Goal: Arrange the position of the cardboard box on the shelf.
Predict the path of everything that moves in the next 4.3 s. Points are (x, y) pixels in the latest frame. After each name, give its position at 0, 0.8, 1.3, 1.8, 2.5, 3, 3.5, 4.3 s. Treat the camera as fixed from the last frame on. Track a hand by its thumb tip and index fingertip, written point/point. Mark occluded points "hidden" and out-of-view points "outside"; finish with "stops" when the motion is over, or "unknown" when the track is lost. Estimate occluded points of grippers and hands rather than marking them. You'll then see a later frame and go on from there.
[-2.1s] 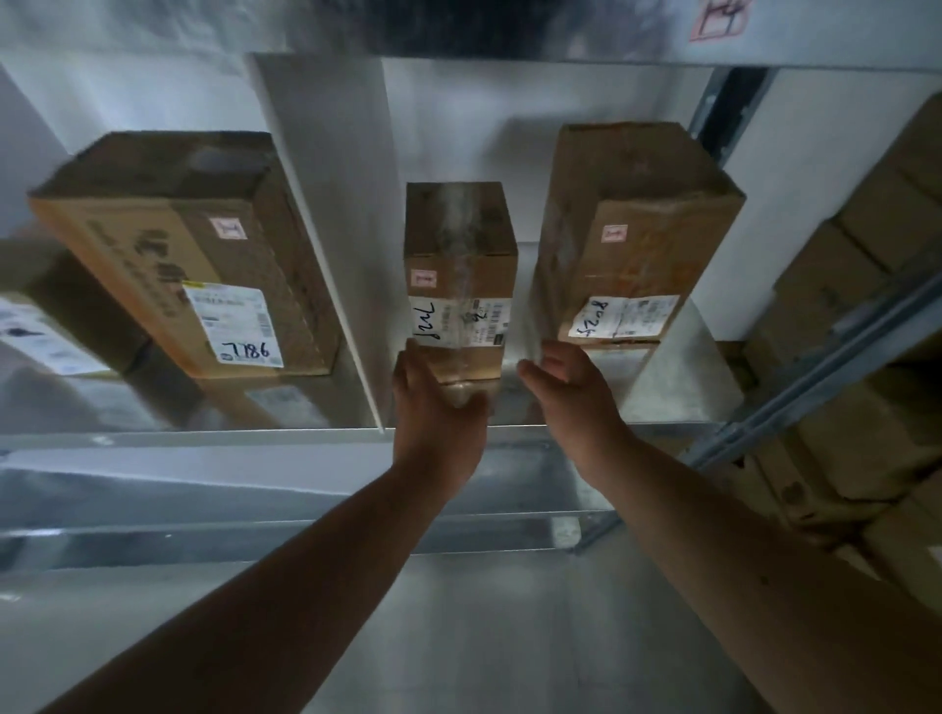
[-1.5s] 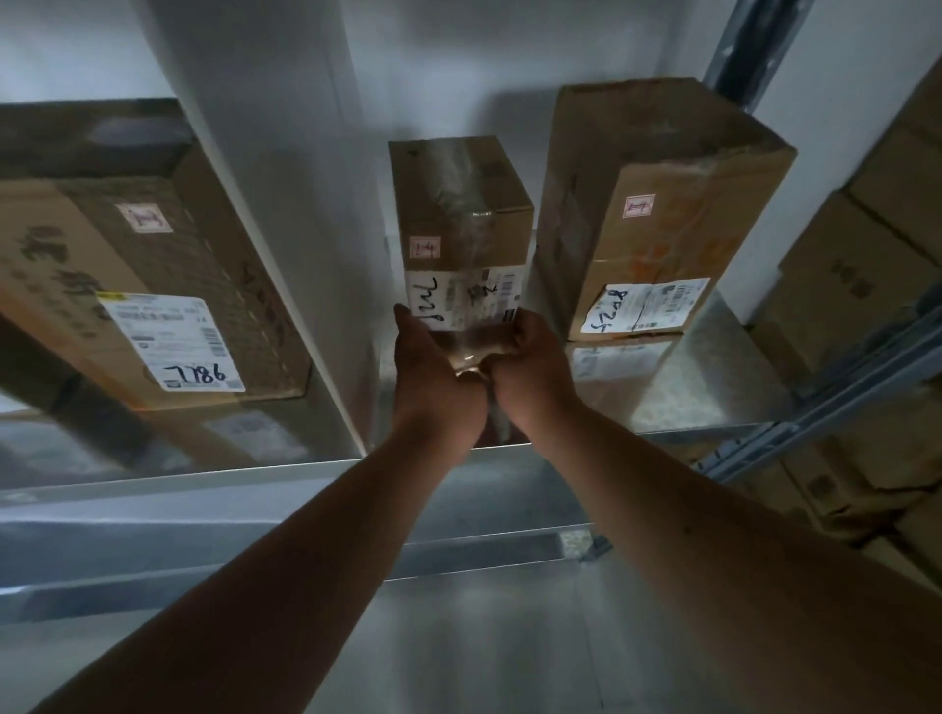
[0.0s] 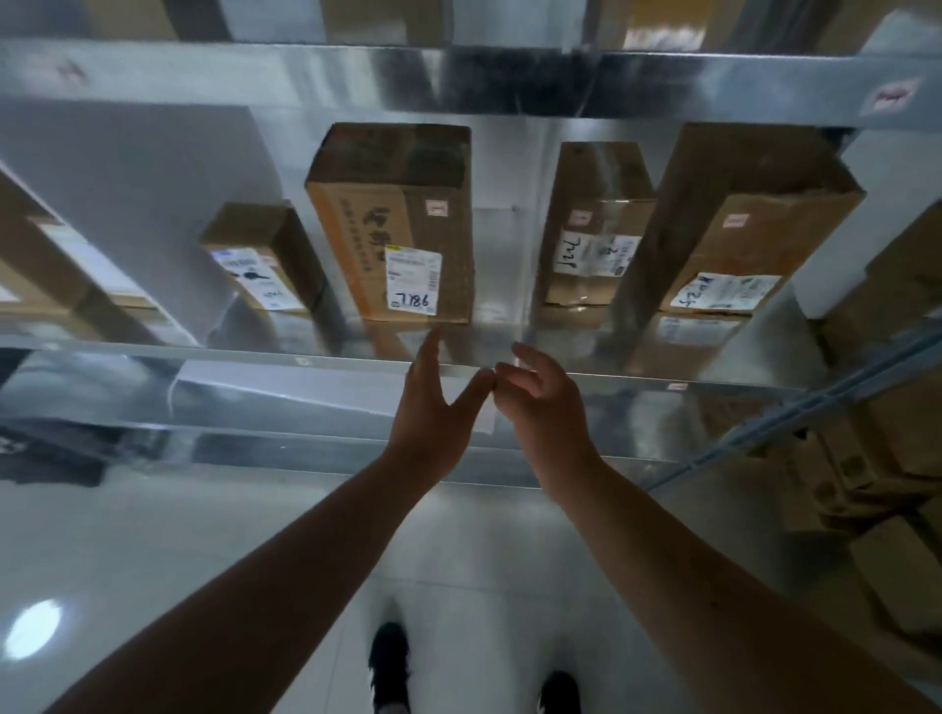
large printed cardboard box marked 7786: (397, 224) (407, 204) (422, 184) (425, 208) stops
small cardboard box with black-smudged label: (265, 258) (265, 258) (265, 258) (265, 258) (265, 258) (264, 225) (261, 215) (261, 215)
left hand: (492, 365)/(440, 321) (371, 287)/(363, 243) (387, 252)/(376, 217) (341, 328)/(327, 295) (231, 299)/(211, 273) (255, 266)/(261, 236) (265, 294)/(242, 259) (62, 323)/(54, 302)
right hand: (492, 382)/(501, 354) (429, 278)/(456, 248) (436, 265)/(467, 223) (371, 353)/(404, 315) (253, 318)/(288, 282) (277, 289)/(300, 235) (284, 309)/(324, 277) (59, 329)/(95, 306)

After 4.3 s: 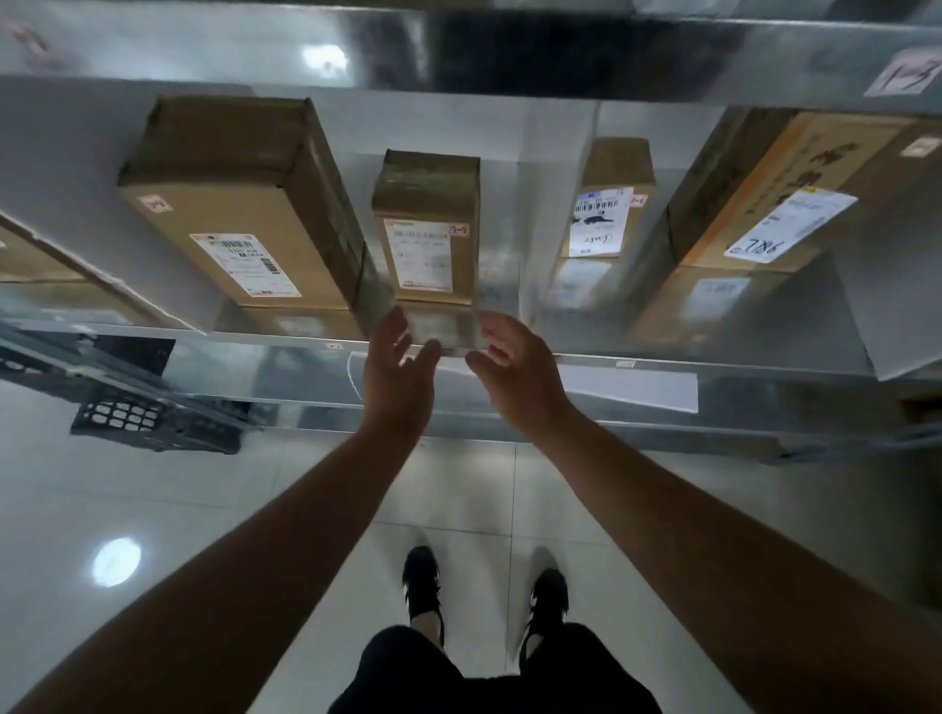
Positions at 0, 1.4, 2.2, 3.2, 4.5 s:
large plain cardboard box with barcode label: (247, 206) (247, 206) (247, 206) (268, 172) (93, 142)
left hand: (435, 339)/(408, 311) (407, 305)/(380, 238) (252, 327)/(224, 279) (269, 242)/(248, 213) outside/(10, 290)
right hand: (461, 351)/(470, 319) (464, 308)/(483, 257) (325, 327)/(343, 278) (299, 267)/(324, 206) (5, 327)/(39, 296)

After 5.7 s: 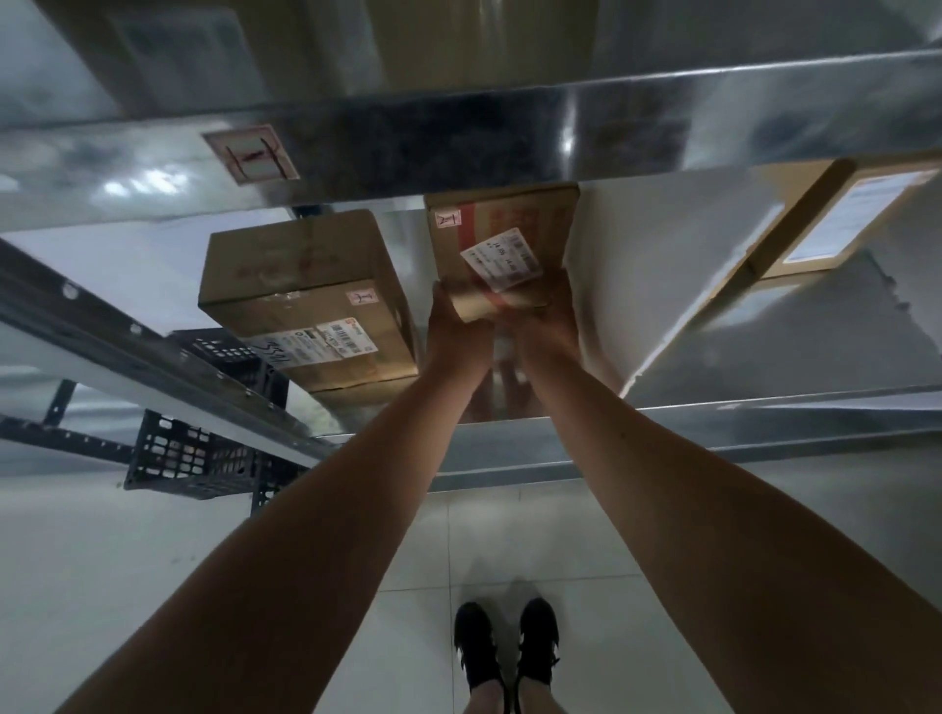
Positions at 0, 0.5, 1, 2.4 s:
cardboard box with red tape stripe: hidden (504, 252) (505, 249) (485, 247)

